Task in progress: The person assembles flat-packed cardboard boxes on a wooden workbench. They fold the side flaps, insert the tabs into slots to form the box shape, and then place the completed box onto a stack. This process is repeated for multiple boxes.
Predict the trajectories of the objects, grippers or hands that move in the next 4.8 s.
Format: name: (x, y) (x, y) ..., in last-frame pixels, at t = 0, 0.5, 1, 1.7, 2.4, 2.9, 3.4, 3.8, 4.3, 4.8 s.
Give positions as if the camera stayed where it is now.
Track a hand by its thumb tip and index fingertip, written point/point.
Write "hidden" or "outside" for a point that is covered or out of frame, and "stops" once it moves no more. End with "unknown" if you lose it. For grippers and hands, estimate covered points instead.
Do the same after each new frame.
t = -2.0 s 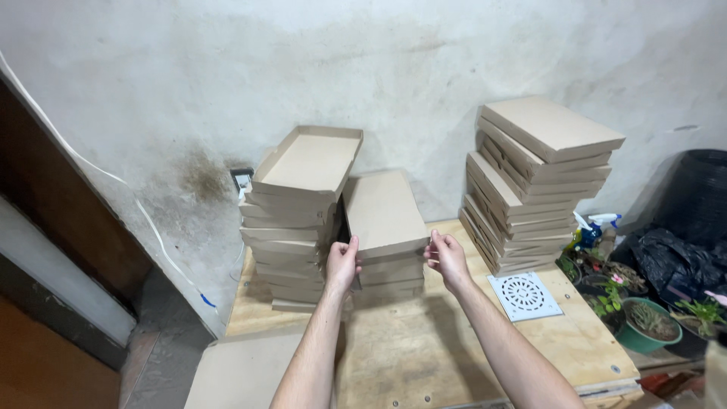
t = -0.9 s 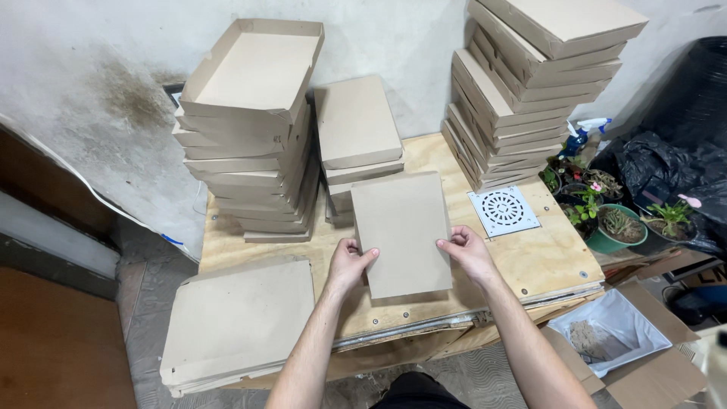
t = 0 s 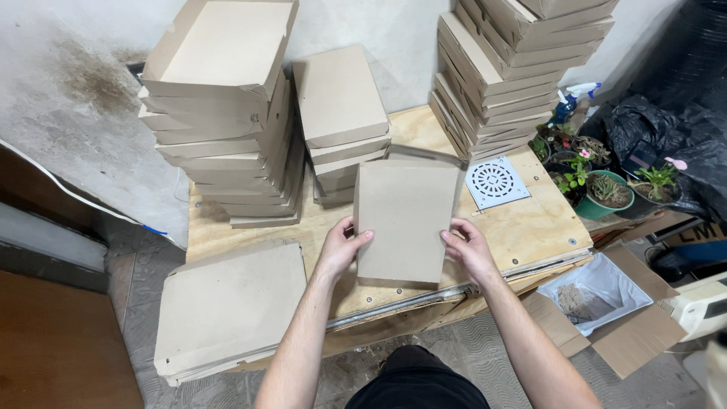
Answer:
brown cardboard box lid: (406, 223) (391, 197) (385, 223) (388, 274) (397, 295) (397, 296) (397, 295) (397, 293) (398, 266) (418, 270)
brown cardboard box tray: (418, 207) (505, 197) (517, 189) stops
left hand: (376, 237)/(367, 218) (372, 217)/(364, 196) (391, 254)/(390, 252) (389, 254)/(380, 238) (385, 251)/(374, 232) (386, 252)/(372, 231) (386, 253)/(379, 233) (384, 252)/(378, 234) (352, 243)/(349, 226) (344, 245)/(342, 245)
right hand: (439, 232)/(443, 221) (485, 230)/(508, 220) (450, 239)/(454, 222) (430, 233)/(419, 224) (389, 248)/(383, 225) (390, 247)/(381, 228) (392, 243)/(382, 227) (392, 239)/(386, 227) (418, 236)/(423, 211) (426, 234)/(414, 222)

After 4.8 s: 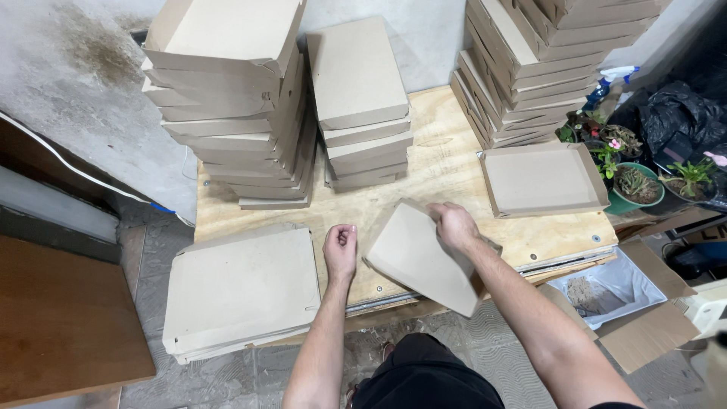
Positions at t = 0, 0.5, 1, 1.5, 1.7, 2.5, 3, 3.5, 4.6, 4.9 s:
brown cardboard box lid: (429, 257) (427, 271) (425, 273) (425, 278) (425, 278) (419, 285) (417, 289) (422, 256) (419, 277) (418, 275)
left hand: (353, 228)/(352, 228) (378, 244)/(375, 236) (376, 243)/(374, 237) (376, 242)/(373, 240) (376, 241)/(373, 241) (378, 244)/(375, 241) (374, 246)/(375, 239) (366, 241)/(361, 235) (376, 240)/(372, 232) (373, 241)/(372, 230)
right hand: (439, 220)/(427, 207) (389, 223)/(383, 217) (376, 228)/(378, 226) (376, 232)/(376, 230) (376, 228)/(376, 229) (380, 232)/(380, 231) (382, 225)/(383, 226) (423, 222)/(424, 216) (376, 222)/(373, 217) (375, 197)/(374, 190)

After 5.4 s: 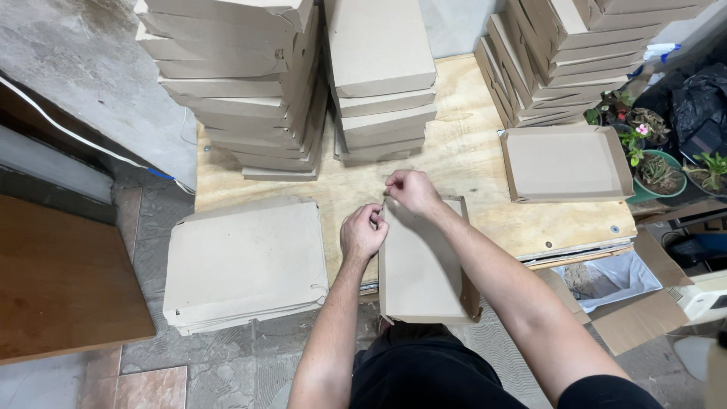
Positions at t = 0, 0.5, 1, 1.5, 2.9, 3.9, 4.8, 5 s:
brown cardboard box lid: (426, 259) (424, 264) (421, 263) (421, 267) (450, 260) (436, 271) (432, 237) (435, 234)
right hand: (387, 191)/(386, 187) (385, 199)/(387, 198) (379, 203)/(383, 201) (381, 206)/(384, 205) (412, 199)/(407, 195) (384, 215)/(385, 211) (469, 195)/(471, 185) (491, 213)/(500, 209)

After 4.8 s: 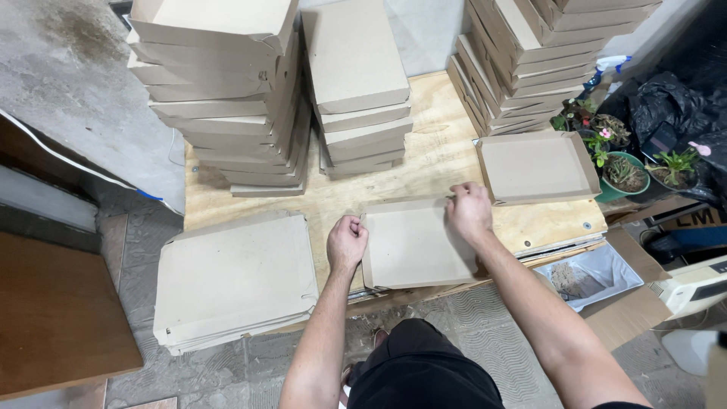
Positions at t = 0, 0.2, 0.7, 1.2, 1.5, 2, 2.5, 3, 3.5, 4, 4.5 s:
brown cardboard box lid: (418, 242) (422, 240) (424, 203) (405, 218) (403, 231) (407, 230) (405, 230) (406, 227) (410, 220) (343, 224) (236, 264)
left hand: (361, 229)/(358, 225) (361, 227)/(358, 223) (351, 193)/(349, 188) (362, 243)/(347, 227) (366, 261)/(352, 239) (365, 263)/(374, 215) (360, 245)/(370, 209) (366, 268)/(376, 223) (379, 256)/(378, 230) (368, 232)/(354, 212) (276, 255)/(256, 234)
right hand: (451, 201)/(452, 191) (472, 216)/(481, 212) (495, 186)/(490, 185) (458, 227)/(454, 201) (449, 245)/(447, 223) (443, 250)/(428, 208) (449, 255)/(424, 198) (444, 220)/(450, 204) (460, 214)/(449, 198) (406, 217)/(400, 202) (309, 250)/(305, 236)

